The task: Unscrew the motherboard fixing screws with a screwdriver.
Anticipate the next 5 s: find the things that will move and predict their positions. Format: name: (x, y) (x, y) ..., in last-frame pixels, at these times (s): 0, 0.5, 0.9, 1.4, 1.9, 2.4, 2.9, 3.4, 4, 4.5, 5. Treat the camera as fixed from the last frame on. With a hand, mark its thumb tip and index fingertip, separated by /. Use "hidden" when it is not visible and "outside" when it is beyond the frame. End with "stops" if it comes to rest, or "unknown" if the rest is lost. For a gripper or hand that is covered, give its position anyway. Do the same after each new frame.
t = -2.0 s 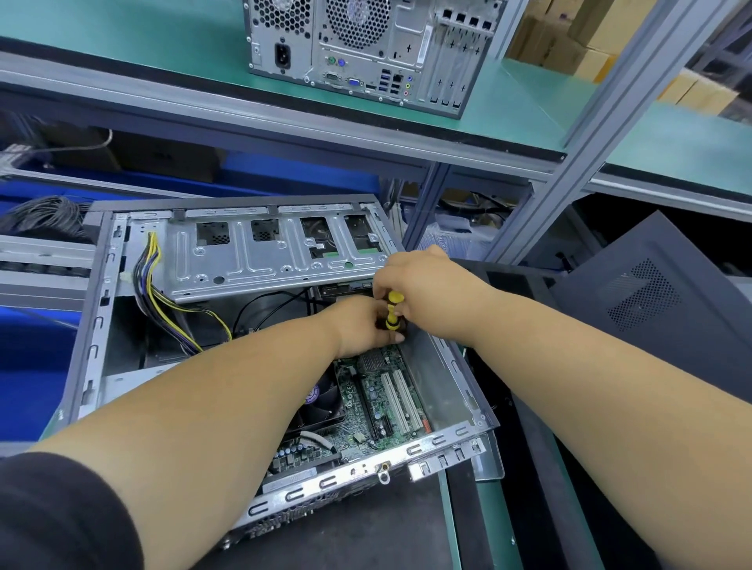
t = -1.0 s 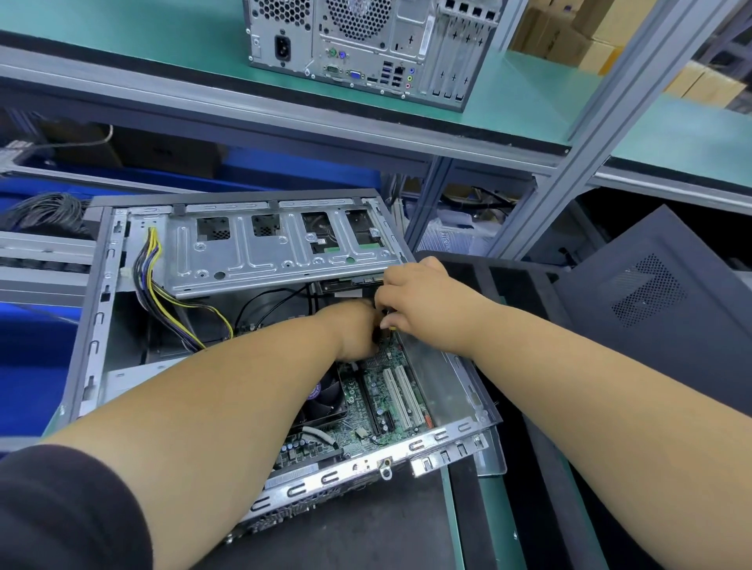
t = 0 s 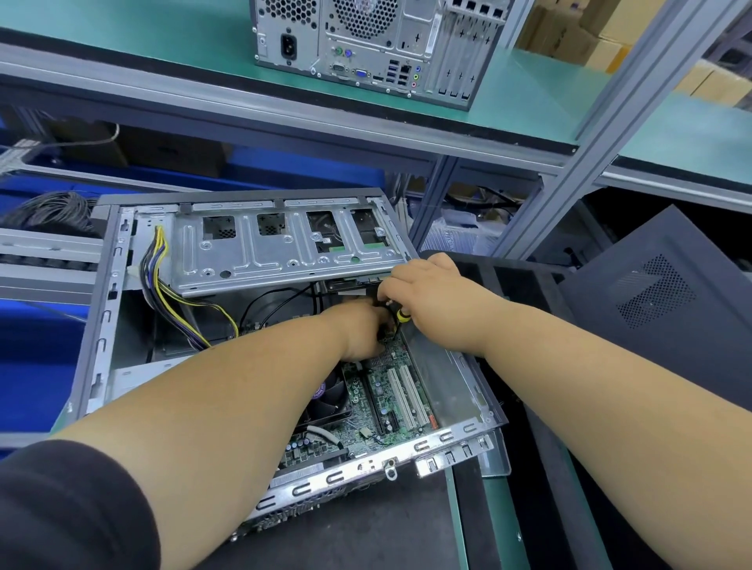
yellow and black screwdriver: (402, 315) (444, 304) (571, 317) (592, 331) (563, 311) (455, 353) (419, 401) (413, 412) (408, 422) (411, 429) (413, 435)
left hand: (383, 345)/(388, 324) (402, 338)/(386, 344) (434, 299)/(423, 315) (579, 392)/(572, 382) (557, 359)/(573, 355) (372, 347)/(375, 335) (369, 394)/(357, 349) (359, 402)/(349, 355) stops
right hand: (420, 301)/(382, 295) (463, 290)/(439, 275) (625, 308)/(600, 317) (623, 327)/(612, 331) (598, 303)/(579, 312) (464, 343)/(452, 336) (411, 383)/(432, 381) (399, 395)/(401, 392) (395, 404)/(399, 405) (410, 410)/(430, 414) (433, 418)/(440, 421)

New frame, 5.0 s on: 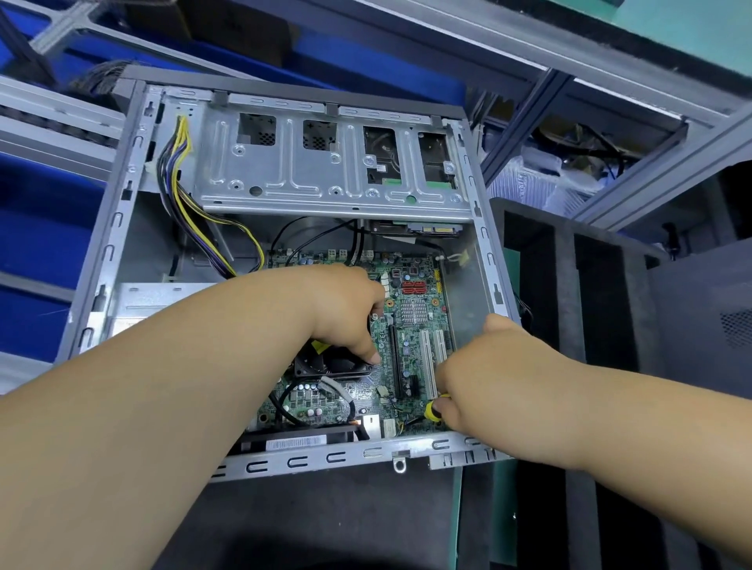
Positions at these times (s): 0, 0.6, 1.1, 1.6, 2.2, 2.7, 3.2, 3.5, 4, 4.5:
yellow and black screwdriver: (434, 410) (434, 412) (433, 411) (422, 404) (425, 404) stops
right hand: (460, 399)/(468, 405) (469, 402)/(473, 406) (453, 397)/(472, 409) (425, 395)/(420, 401) (416, 394)/(411, 371) (410, 387)/(407, 363) (431, 404)/(423, 380) (418, 389)/(419, 369) (421, 386)/(411, 362) (423, 393)/(420, 374)

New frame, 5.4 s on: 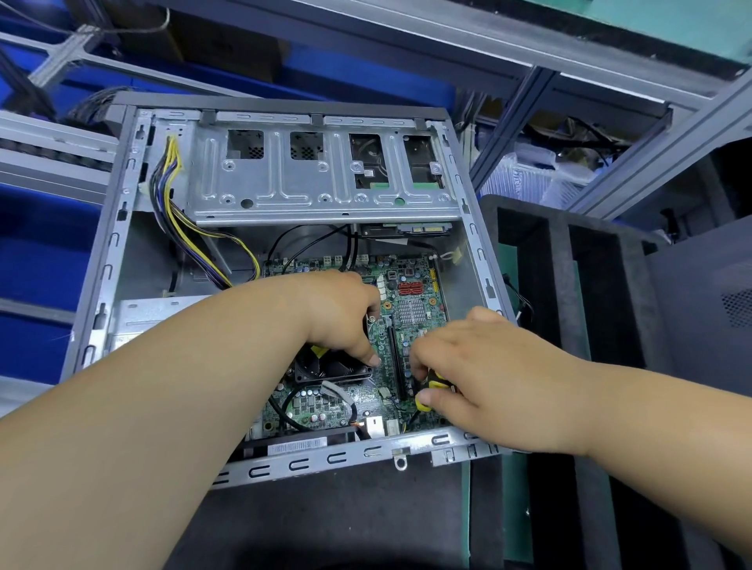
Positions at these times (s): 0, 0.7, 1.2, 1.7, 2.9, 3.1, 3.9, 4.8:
right hand: (410, 387)/(414, 373) (429, 398)/(421, 381) (430, 392)/(419, 370) (424, 395)/(426, 384) (429, 380)/(422, 368) (412, 376)/(422, 372) (422, 384)/(419, 368) (426, 392)/(428, 378)

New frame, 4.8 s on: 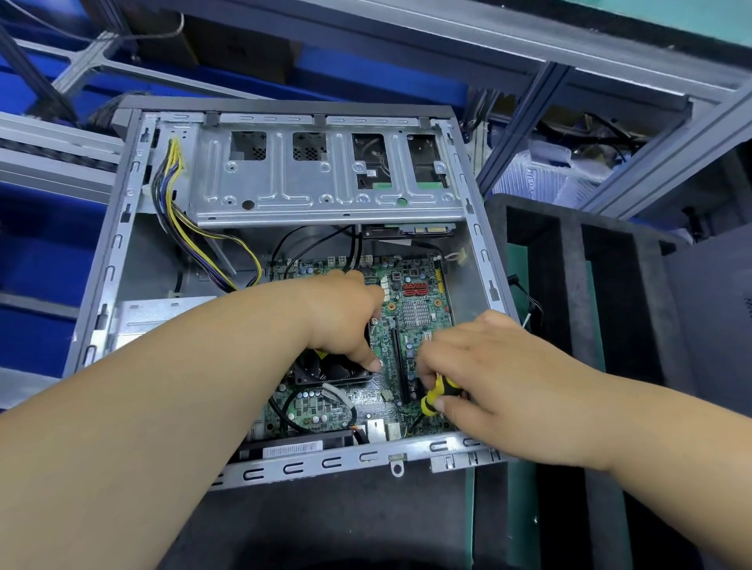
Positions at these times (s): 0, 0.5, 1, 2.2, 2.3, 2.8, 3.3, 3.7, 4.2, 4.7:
yellow and black screwdriver: (432, 401) (435, 399) (507, 324) outside outside (602, 383) (481, 393) (469, 404) (463, 406) (463, 407)
left hand: (379, 371)/(375, 317) (379, 369)/(376, 315) (427, 375)/(450, 333) (644, 408)/(647, 374) (663, 393)/(662, 371) (452, 290)/(471, 296) (437, 350)/(463, 332) (431, 372)/(455, 370) (433, 368)/(446, 362) (436, 368)/(459, 363)
right hand: (425, 398)/(427, 383) (424, 381)/(436, 377) (528, 291)/(538, 309) outside outside (641, 349)/(625, 357) (471, 384)/(470, 371) (498, 434)/(485, 424) (463, 393)/(464, 397) (458, 393)/(458, 396)

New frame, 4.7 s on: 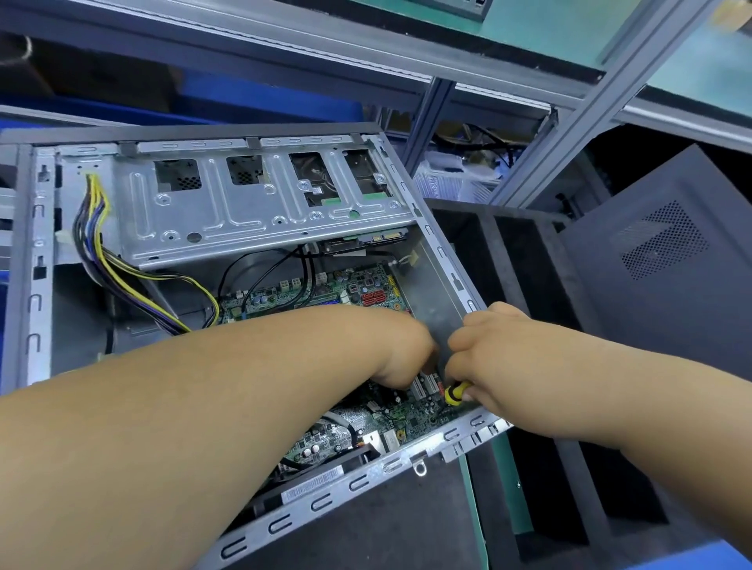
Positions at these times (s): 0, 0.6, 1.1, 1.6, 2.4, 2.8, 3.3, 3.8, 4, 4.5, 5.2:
yellow and black screwdriver: (455, 394) (454, 394) (460, 394) (461, 391) (476, 388) (483, 377) (485, 370) (483, 375) (473, 383) (467, 385) (471, 378)
left hand: (415, 367)/(432, 357) (419, 374)/(429, 357) (431, 395)/(425, 400) (436, 406)/(442, 396) (468, 397)/(476, 388) (463, 405)/(460, 383) (466, 402)/(477, 390) (468, 404)/(478, 388) (458, 410)/(470, 389) (451, 409)/(457, 388) (453, 403)/(455, 389)
right hand: (449, 381)/(447, 385) (465, 372)/(463, 381) (464, 371)/(453, 354) (464, 378)/(449, 370) (482, 370)/(465, 362) (467, 376)/(449, 362) (471, 370)/(456, 355) (466, 381)/(454, 364) (473, 376)/(441, 358) (472, 370)/(439, 358) (459, 371)/(446, 358)

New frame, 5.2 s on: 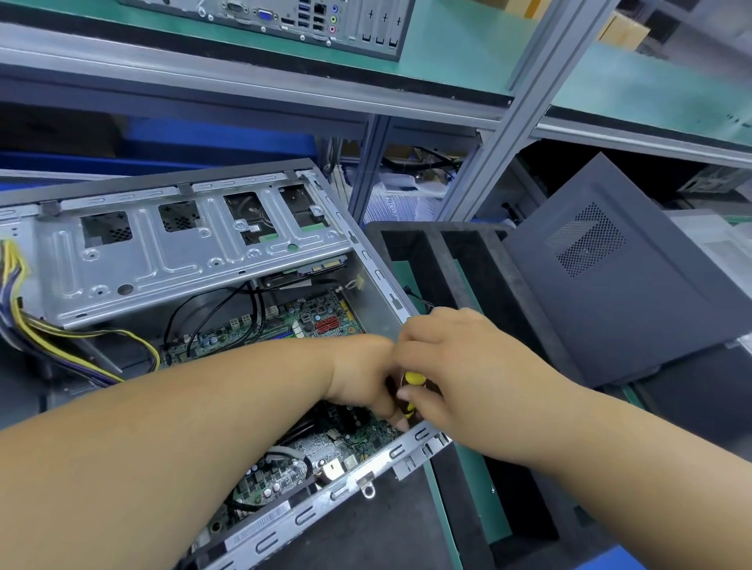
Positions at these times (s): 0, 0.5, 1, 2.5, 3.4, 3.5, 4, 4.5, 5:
left hand: (408, 419)/(407, 405) (406, 419)/(407, 402) (403, 418)/(405, 402) (397, 422)/(401, 417) (386, 416)/(376, 409) (385, 415)/(378, 412) (387, 421)/(376, 408) (388, 424)/(379, 415) (403, 420)/(405, 405)
right hand: (400, 389)/(389, 377) (400, 400)/(392, 378) (392, 398)/(389, 378) (404, 376)/(419, 376) (383, 387)/(391, 376) (383, 390)/(389, 378) (387, 391)/(392, 379) (398, 390)/(387, 387) (443, 392)/(388, 396)

